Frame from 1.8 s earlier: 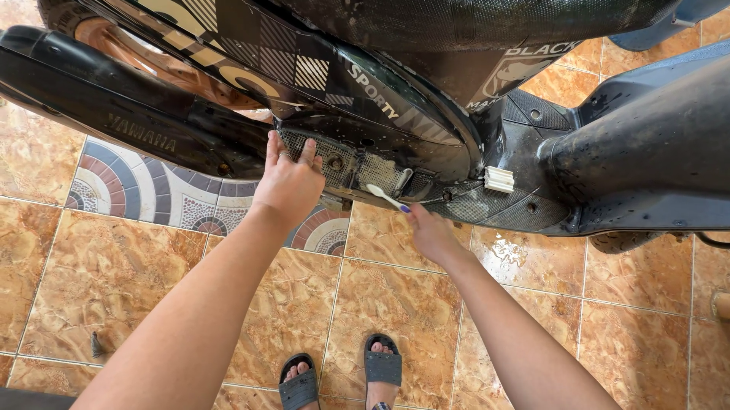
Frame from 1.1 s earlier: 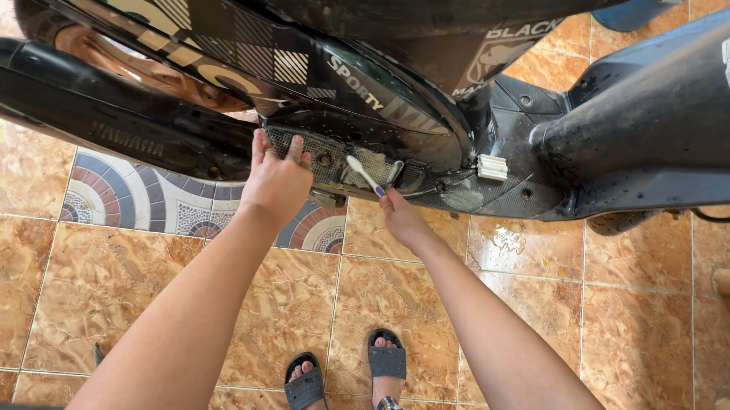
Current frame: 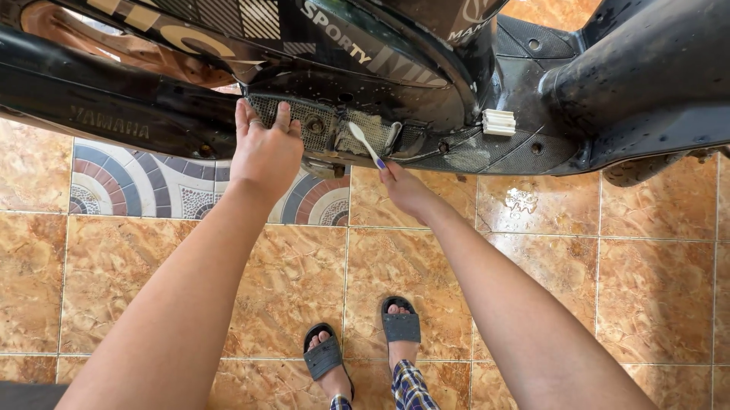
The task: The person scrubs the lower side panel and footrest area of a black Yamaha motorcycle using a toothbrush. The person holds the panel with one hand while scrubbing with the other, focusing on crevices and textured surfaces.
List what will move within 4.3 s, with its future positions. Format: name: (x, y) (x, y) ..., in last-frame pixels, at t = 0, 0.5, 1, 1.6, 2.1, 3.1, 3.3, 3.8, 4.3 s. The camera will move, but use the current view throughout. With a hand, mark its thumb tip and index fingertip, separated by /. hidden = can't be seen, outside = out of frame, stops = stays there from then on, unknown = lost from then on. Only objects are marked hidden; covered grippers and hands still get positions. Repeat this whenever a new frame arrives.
white and purple toothbrush: (373, 154) (383, 155) (362, 150) (379, 150) (360, 148) (380, 163) (380, 163) (377, 161) (385, 163)
right hand: (385, 172)/(384, 176) (388, 168)/(386, 172) (377, 170)/(376, 178) (386, 166)/(385, 171) (378, 167)/(376, 173) (387, 186)/(386, 184) (386, 183)/(381, 191) (379, 185)/(377, 192) (387, 185)/(383, 194)

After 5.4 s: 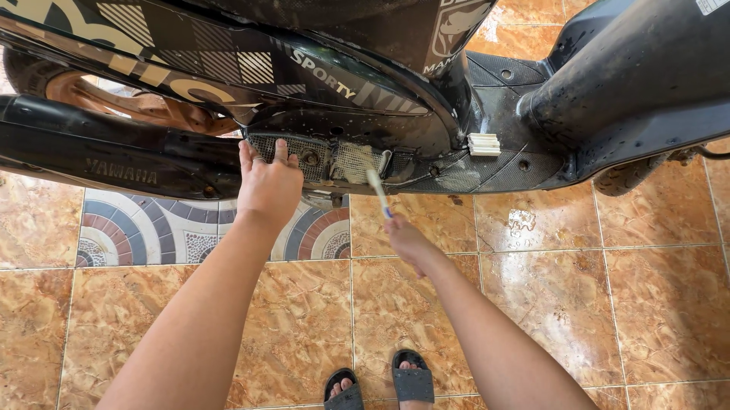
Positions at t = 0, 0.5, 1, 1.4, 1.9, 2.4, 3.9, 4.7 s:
white and purple toothbrush: (382, 199) (358, 190) (358, 173) (358, 158) (356, 170) (386, 183) (370, 193) (373, 190)
right hand: (386, 221)/(382, 223) (370, 215)/(368, 222) (371, 192)/(374, 195) (386, 176)/(383, 177) (373, 188)/(377, 198) (388, 201)/(388, 211) (365, 212)/(364, 215) (365, 210)/(364, 211)

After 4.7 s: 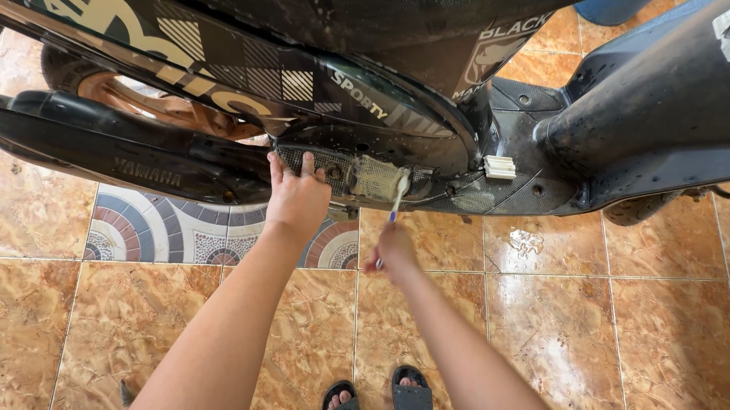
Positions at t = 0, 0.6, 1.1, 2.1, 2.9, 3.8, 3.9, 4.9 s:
white and purple toothbrush: (396, 205) (374, 203) (382, 220) (378, 204) (379, 203) (368, 196) (396, 204) (363, 204)
right hand: (388, 225)/(385, 225) (369, 224)/(361, 232) (381, 243)/(370, 250) (376, 232)/(373, 234) (377, 226)/(371, 243) (368, 216)/(362, 230) (392, 221)/(385, 236) (366, 224)/(362, 248)

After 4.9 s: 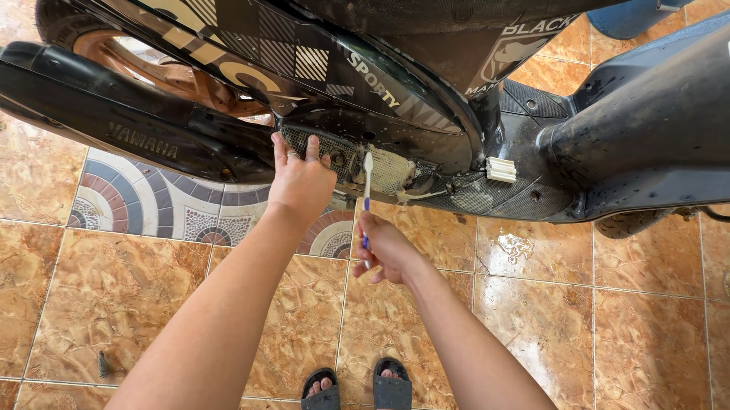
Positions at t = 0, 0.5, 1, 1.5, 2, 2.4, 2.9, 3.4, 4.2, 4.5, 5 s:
white and purple toothbrush: (367, 194) (387, 199) (394, 191) (384, 174) (372, 176) (376, 192) (394, 189) (399, 189) (401, 191) (395, 201) (394, 194)
right hand: (369, 214)/(364, 238) (391, 217)/(398, 241) (397, 206)/(401, 230) (391, 190)/(397, 212) (378, 198)/(376, 212) (377, 214)/(374, 240) (391, 205)/(387, 234) (390, 206)/(381, 231) (392, 204)/(383, 230) (388, 216)/(378, 243) (388, 211)/(384, 240)

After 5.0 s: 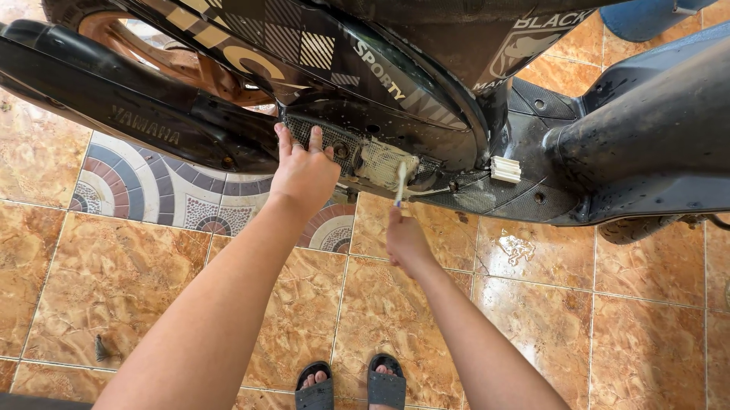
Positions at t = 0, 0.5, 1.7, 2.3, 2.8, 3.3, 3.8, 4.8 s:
white and purple toothbrush: (399, 192) (378, 190) (398, 166) (420, 183) (373, 174) (363, 191) (384, 205) (438, 190)
left hand: (322, 169)/(326, 150) (321, 168)/(325, 149) (322, 172)/(323, 155) (321, 171)/(325, 151) (319, 171)/(318, 152) (318, 174)/(321, 155) (318, 171)/(322, 150) (367, 180)/(366, 170)
right hand: (392, 209)/(387, 238) (380, 212)/(384, 244) (404, 178)/(411, 202) (420, 196)/(427, 228) (373, 192)/(379, 224) (365, 206)/(373, 238) (374, 221)/(365, 252) (433, 210)/(432, 218)

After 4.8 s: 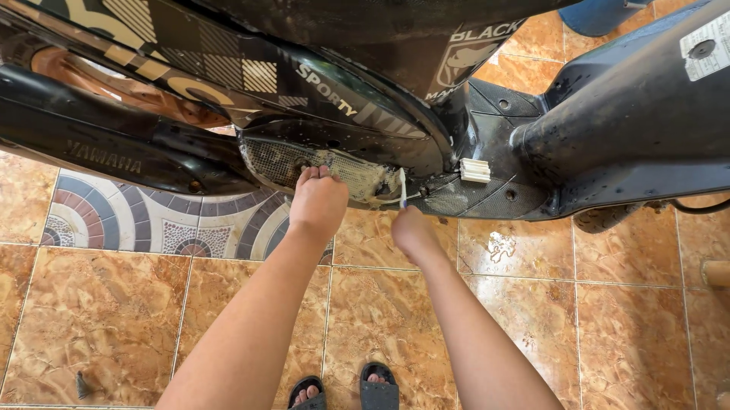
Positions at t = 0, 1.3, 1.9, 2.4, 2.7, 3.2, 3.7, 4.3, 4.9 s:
white and purple toothbrush: (403, 195) (398, 205) (404, 185) (423, 191) (419, 197) (409, 193) (417, 202) (408, 207) (399, 205)
right hand: (399, 216)/(401, 223) (399, 230)/(402, 234) (420, 198)/(421, 198) (428, 205)/(427, 213) (426, 213)/(424, 221) (415, 216)/(414, 220) (421, 214)/(422, 214) (416, 224)/(418, 224) (406, 227)/(408, 223)

